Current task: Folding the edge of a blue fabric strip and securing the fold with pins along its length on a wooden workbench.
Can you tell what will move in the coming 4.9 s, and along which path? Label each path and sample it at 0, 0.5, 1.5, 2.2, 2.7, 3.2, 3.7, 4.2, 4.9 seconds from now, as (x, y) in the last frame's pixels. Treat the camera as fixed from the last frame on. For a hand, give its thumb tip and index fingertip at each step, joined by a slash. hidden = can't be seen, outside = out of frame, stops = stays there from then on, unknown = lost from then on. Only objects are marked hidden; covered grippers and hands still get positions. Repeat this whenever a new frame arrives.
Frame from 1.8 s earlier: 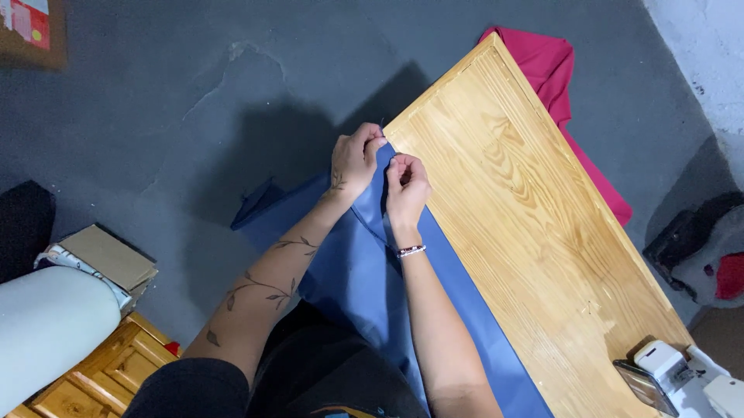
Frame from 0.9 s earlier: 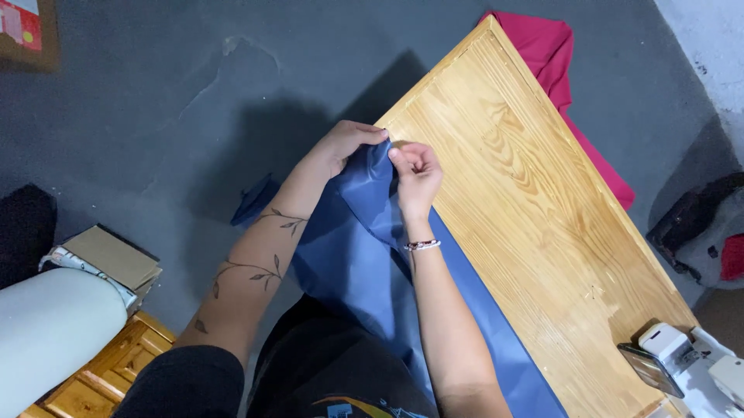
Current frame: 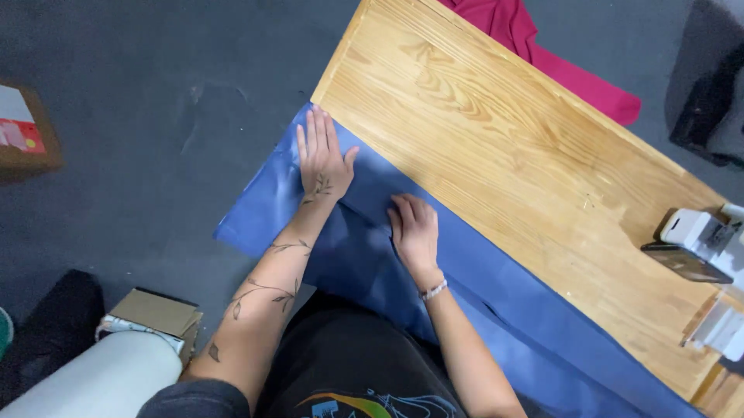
blue fabric strip: (453, 284) (484, 306) (479, 301) (473, 296) (469, 295) (468, 294) (457, 295) (439, 291) (468, 291)
sewing pin: hidden hidden (594, 208) (594, 208) (585, 204) (533, 200) (477, 196) (417, 192) (421, 196)
left hand: (360, 146)/(326, 113) (386, 181)/(336, 112) (390, 187)/(336, 116) (398, 191)/(373, 139) (403, 189)/(383, 161) (405, 188)/(390, 171) (405, 189)/(391, 174) (402, 188)/(403, 174) (404, 187)/(402, 187)
right hand: (392, 209)/(395, 200) (401, 262)/(421, 227) (378, 241)/(398, 200) (376, 238)/(395, 197) (565, 203)/(578, 205) (553, 204)/(561, 198) (473, 207)/(476, 204) (415, 203)/(414, 199) (414, 199)/(414, 196)

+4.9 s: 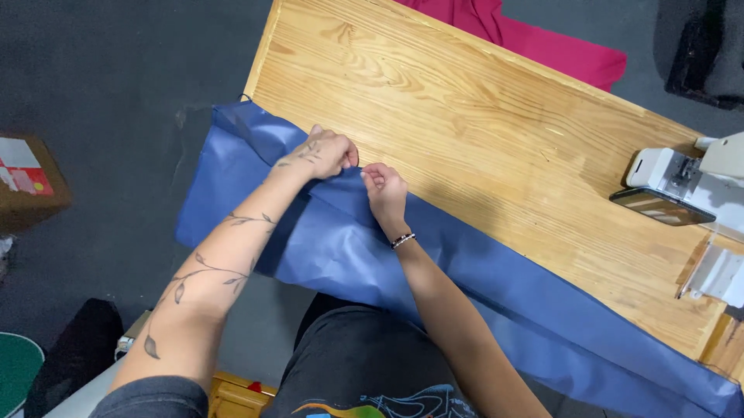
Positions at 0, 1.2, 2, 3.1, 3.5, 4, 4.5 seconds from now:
blue fabric strip: (430, 261) (434, 272) (437, 267) (459, 281) (452, 279) stops
left hand: (351, 165)/(349, 166) (349, 166)/(357, 171) (396, 199)/(359, 163) (445, 227)/(389, 170) stops
right hand: (365, 177)/(364, 174) (362, 175)/(373, 170) (462, 261)/(479, 243) (464, 287)/(488, 253) (461, 280)/(475, 246) (529, 196)/(538, 189) (532, 174)/(530, 179)

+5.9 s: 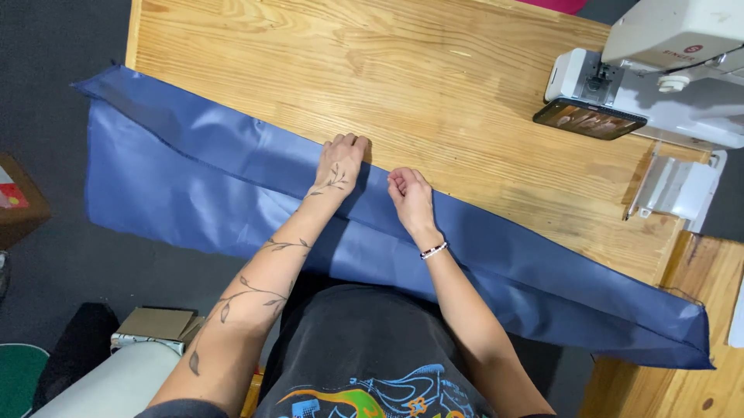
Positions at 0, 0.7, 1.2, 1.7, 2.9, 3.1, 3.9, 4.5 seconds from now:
blue fabric strip: (366, 230) (368, 229) (370, 232) (373, 232) (349, 219) (354, 222) (368, 224) (378, 231)
left hand: (362, 153)/(363, 153) (369, 174)/(372, 169) (373, 170)/(373, 170) (371, 173)/(382, 175) (424, 230)/(426, 207) (444, 247)/(447, 217) (453, 266)/(473, 228) unknown
right hand: (391, 182)/(391, 179) (390, 181)/(390, 178) (387, 179)/(387, 177) (387, 179)/(388, 179) (459, 82)/(463, 71) (464, 88)/(467, 88) (482, 233)/(482, 235) (480, 234)/(481, 236)

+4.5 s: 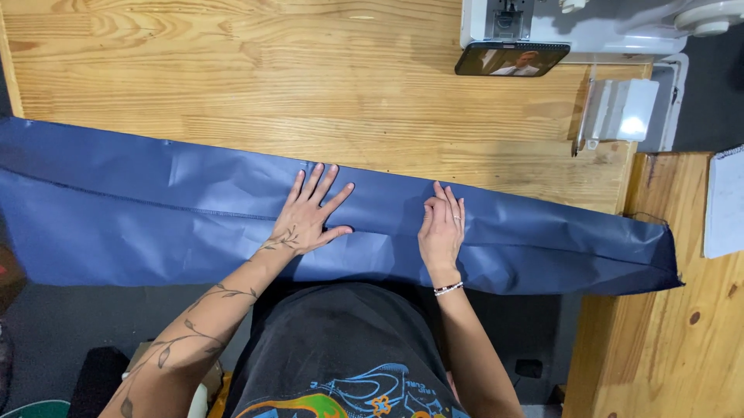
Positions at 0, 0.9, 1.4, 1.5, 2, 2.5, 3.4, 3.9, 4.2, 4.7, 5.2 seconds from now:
blue fabric strip: (320, 226) (312, 223) (316, 221) (315, 222) (308, 218) (306, 219) (329, 227) (335, 228) (324, 227) (311, 223) (242, 227)
sewing pin: hidden hidden hidden hidden (432, 188) (432, 183) (427, 187) (424, 189) (305, 187) stops
right hand: (425, 205)/(427, 207) (425, 204)/(427, 207) (439, 194)/(439, 195) (442, 189)/(440, 189) (436, 191)/(437, 189) (437, 192)/(438, 190) (436, 190)/(436, 191) (427, 192)/(449, 187) (438, 192)/(452, 191) (446, 188)/(452, 182) (350, 187)/(354, 182)

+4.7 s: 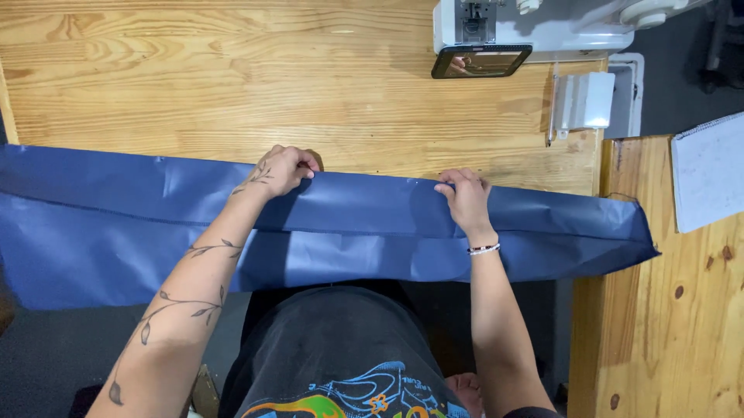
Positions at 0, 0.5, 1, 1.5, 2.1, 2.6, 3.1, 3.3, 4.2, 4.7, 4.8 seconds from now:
blue fabric strip: (308, 230) (241, 240) (256, 235) (258, 242) (246, 242) stops
translucent plastic pin tube: (566, 101) (566, 101) (566, 101) (566, 101) (554, 100) (447, 163) (361, 147) (363, 145) (350, 141) (324, 131) (315, 127)
translucent plastic tube cap: (564, 116) (564, 116) (564, 116) (564, 116) (552, 114) (468, 169) (448, 148) (447, 141) (464, 154) stops
left hand: (313, 174)/(315, 172) (216, 184)/(220, 183) (249, 194)/(250, 185) (325, 223)/(323, 200) (324, 214)/(319, 196) (427, 180)/(431, 144) (345, 155)/(353, 136) (348, 155)/(351, 135) (336, 157)/(335, 136) (333, 147)/(318, 129) (331, 141)/(315, 124)
right hand: (435, 185)/(440, 179) (345, 190)/(348, 185) (324, 189)/(336, 169) (434, 144)/(438, 135) (539, 133)/(546, 125) (473, 178)/(479, 154) (461, 169)/(457, 148) (448, 154)/(443, 138) (374, 126)/(372, 120) (399, 122)/(402, 113) (401, 122)/(404, 113)

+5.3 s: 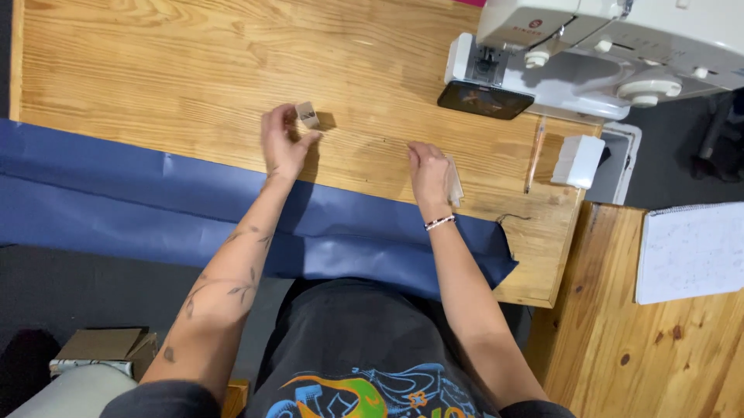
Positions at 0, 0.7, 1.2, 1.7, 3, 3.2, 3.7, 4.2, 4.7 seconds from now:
blue fabric strip: (221, 218) (241, 224) (253, 229) (250, 226) (236, 230) (235, 229) (242, 228) (243, 221) (245, 221)
sewing pin: (430, 161) (486, 186) stops
left hand: (311, 137)/(292, 115) (438, 251)/(444, 234) (458, 280)/(472, 247) (444, 274)/(468, 245) unknown
right hand: (408, 154)/(406, 149) (483, 193)/(487, 190) (492, 224)/(501, 224) (492, 232)/(499, 229) (462, 236)/(498, 225) (463, 237)/(497, 225) (466, 235)/(497, 226) (462, 262)/(506, 229) (483, 223)/(491, 226)

